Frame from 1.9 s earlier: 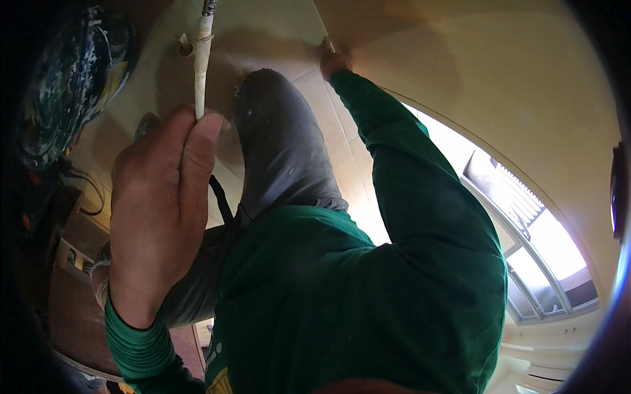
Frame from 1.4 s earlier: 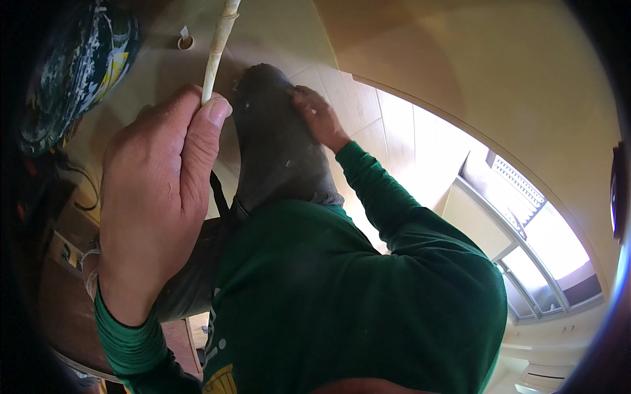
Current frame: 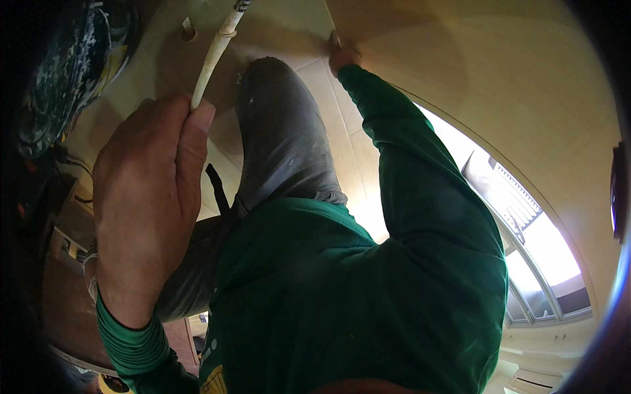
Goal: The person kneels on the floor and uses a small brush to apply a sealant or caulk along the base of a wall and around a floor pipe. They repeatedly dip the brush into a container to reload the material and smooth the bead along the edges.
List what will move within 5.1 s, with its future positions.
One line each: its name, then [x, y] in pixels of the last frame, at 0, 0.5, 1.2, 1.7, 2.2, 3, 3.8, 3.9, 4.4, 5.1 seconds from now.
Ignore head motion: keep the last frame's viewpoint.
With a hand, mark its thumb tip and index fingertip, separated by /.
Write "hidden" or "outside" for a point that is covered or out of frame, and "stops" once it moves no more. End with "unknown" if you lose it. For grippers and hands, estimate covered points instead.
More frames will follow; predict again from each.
small thin paintbrush: [217, 49] [227, 52] [226, 61] [211, 55] [214, 59] [214, 106] [187, 211] [181, 214] [183, 227] [181, 222]
left hand: [206, 113]/[182, 129] [193, 125]/[186, 115] [206, 127]/[185, 140] [198, 114]/[178, 135] [197, 119]/[178, 141] [212, 122]/[186, 115] [191, 198]/[184, 192] [182, 197]/[173, 192] [176, 219]/[173, 204] [175, 213]/[172, 197]
right hand: [335, 53]/[334, 31] [331, 84]/[334, 61] [331, 61]/[333, 34] [337, 57]/[336, 33] [341, 74]/[342, 51] [318, 150]/[319, 123] [334, 163]/[334, 133] [334, 161]/[334, 131] stops

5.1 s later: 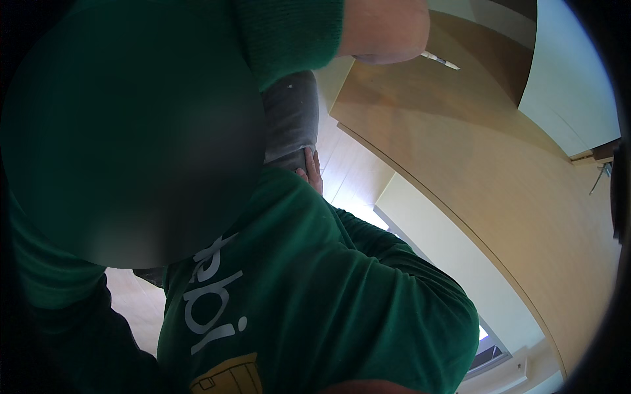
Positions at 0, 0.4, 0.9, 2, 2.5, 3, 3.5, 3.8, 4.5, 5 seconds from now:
small thin paintbrush: [428, 55] [427, 56] [428, 55] [387, 20] [389, 20] [421, 44] [423, 28] outside [372, 23] [323, 11]
left hand: [372, 42]/[366, 35] [360, 43]/[345, 37] [361, 49]/[356, 44] [303, 21]/[314, 3] [315, 19]/[317, 3] [369, 29]/[363, 15] [390, 32]/[374, 17] [352, 11]/[326, 3] [364, 40]/[336, 43] [328, 125]/[322, 96]
right hand: [298, 169]/[308, 146] [298, 169]/[307, 146] [321, 150]/[322, 136] [346, 89]/[343, 77] [332, 112]/[333, 108] [273, 154]/[286, 126] [282, 145]/[292, 120] [285, 143]/[296, 108] [371, 51]/[387, 42] [330, 13]/[330, 14]

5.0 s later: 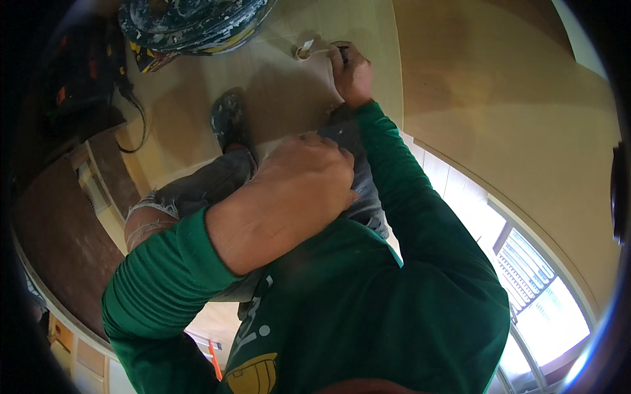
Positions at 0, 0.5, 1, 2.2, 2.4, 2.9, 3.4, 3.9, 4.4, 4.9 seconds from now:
small thin paintbrush: [325, 50] [322, 51] [323, 51] [336, 76] [341, 89] [338, 123] [341, 120] [343, 116] stops
left hand: [348, 195]/[335, 168] [344, 186]/[334, 158] [341, 183]/[327, 157] [338, 179]/[326, 145] [329, 167]/[316, 129] [329, 156]/[308, 128] [320, 147]/[296, 129] [319, 142]/[293, 130] [320, 140]/[293, 129] [314, 139]/[292, 126]
right hand: [332, 49]/[334, 48] [320, 49]/[322, 47] [330, 51]/[332, 50] [361, 93]/[354, 89] [357, 117]/[347, 112] [359, 154]/[356, 145] [359, 149]/[356, 144] [358, 144]/[353, 140] stops

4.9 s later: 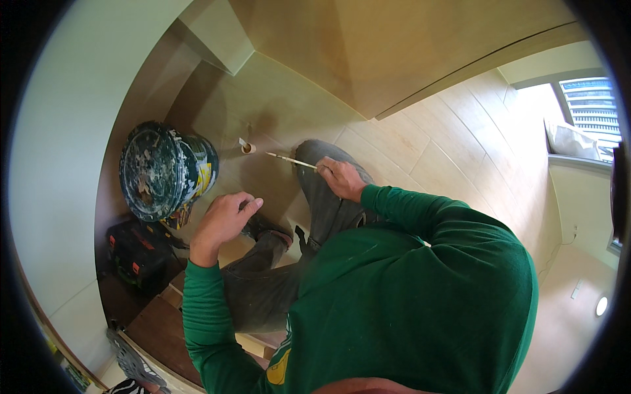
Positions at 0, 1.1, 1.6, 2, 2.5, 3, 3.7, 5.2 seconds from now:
small thin paintbrush: [297, 162] [301, 160] [318, 109] [328, 92] [333, 91] [323, 93] [222, 161] [226, 164]
left hand: [258, 203]/[251, 204] [267, 198]/[256, 180] [270, 204]/[258, 186] [263, 206]/[252, 192] [264, 204]/[254, 185] [261, 203]/[252, 185] [229, 175]/[239, 185] [237, 188]/[239, 195]
right hand: [322, 169]/[320, 168] [325, 166]/[324, 166] [328, 119]/[326, 124] [333, 108]/[338, 104] [343, 109]/[344, 101] [329, 109]/[332, 102] [344, 117]/[337, 109] [360, 99]/[354, 86]

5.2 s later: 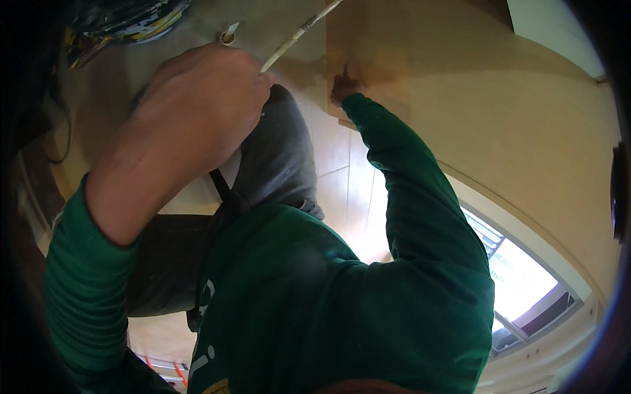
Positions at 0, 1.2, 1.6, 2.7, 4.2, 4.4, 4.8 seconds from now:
small thin paintbrush: [286, 45] [297, 52] [291, 59] [279, 48] [326, 44] stops
left hand: [270, 85]/[243, 91] [277, 84]/[249, 89] [270, 93]/[239, 102] [272, 79]/[243, 89] [262, 84]/[241, 59] stops
right hand: [335, 94]/[340, 80] [284, 185]/[287, 154] [283, 184]/[284, 153] [258, 100]/[247, 90] [325, 54]/[328, 57] stops

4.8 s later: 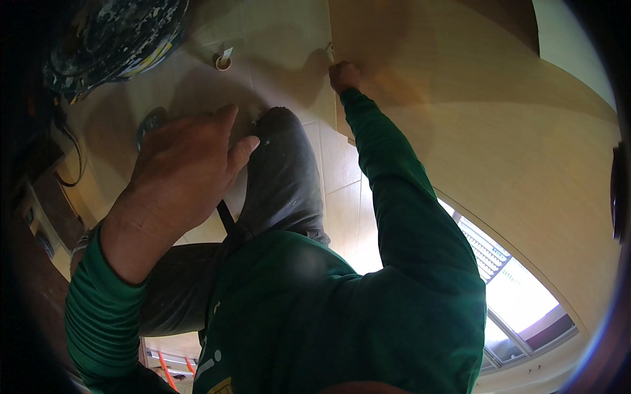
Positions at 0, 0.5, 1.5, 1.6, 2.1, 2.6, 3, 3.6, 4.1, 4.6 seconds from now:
small thin paintbrush: [332, 58] [334, 64] [335, 69] [334, 67] [337, 86] [337, 86] [336, 79] [304, 84] [209, 68] [206, 83]
left hand: [248, 143]/[228, 113] [252, 144]/[231, 113] [253, 145]/[233, 113] [250, 144]/[230, 114] [256, 142]/[234, 120] [254, 138]/[230, 126] [254, 140]/[230, 129] [241, 126]/[220, 102] [223, 97]/[201, 114] [221, 107]/[196, 115]
right hand: [334, 67]/[337, 69] [334, 71]/[338, 76] [336, 81]/[338, 82] [335, 76]/[337, 78] [338, 92]/[340, 95] [338, 95]/[340, 97] [335, 90]/[339, 92] [301, 103]/[297, 102] [213, 144]/[211, 132] [267, 174]/[268, 159]

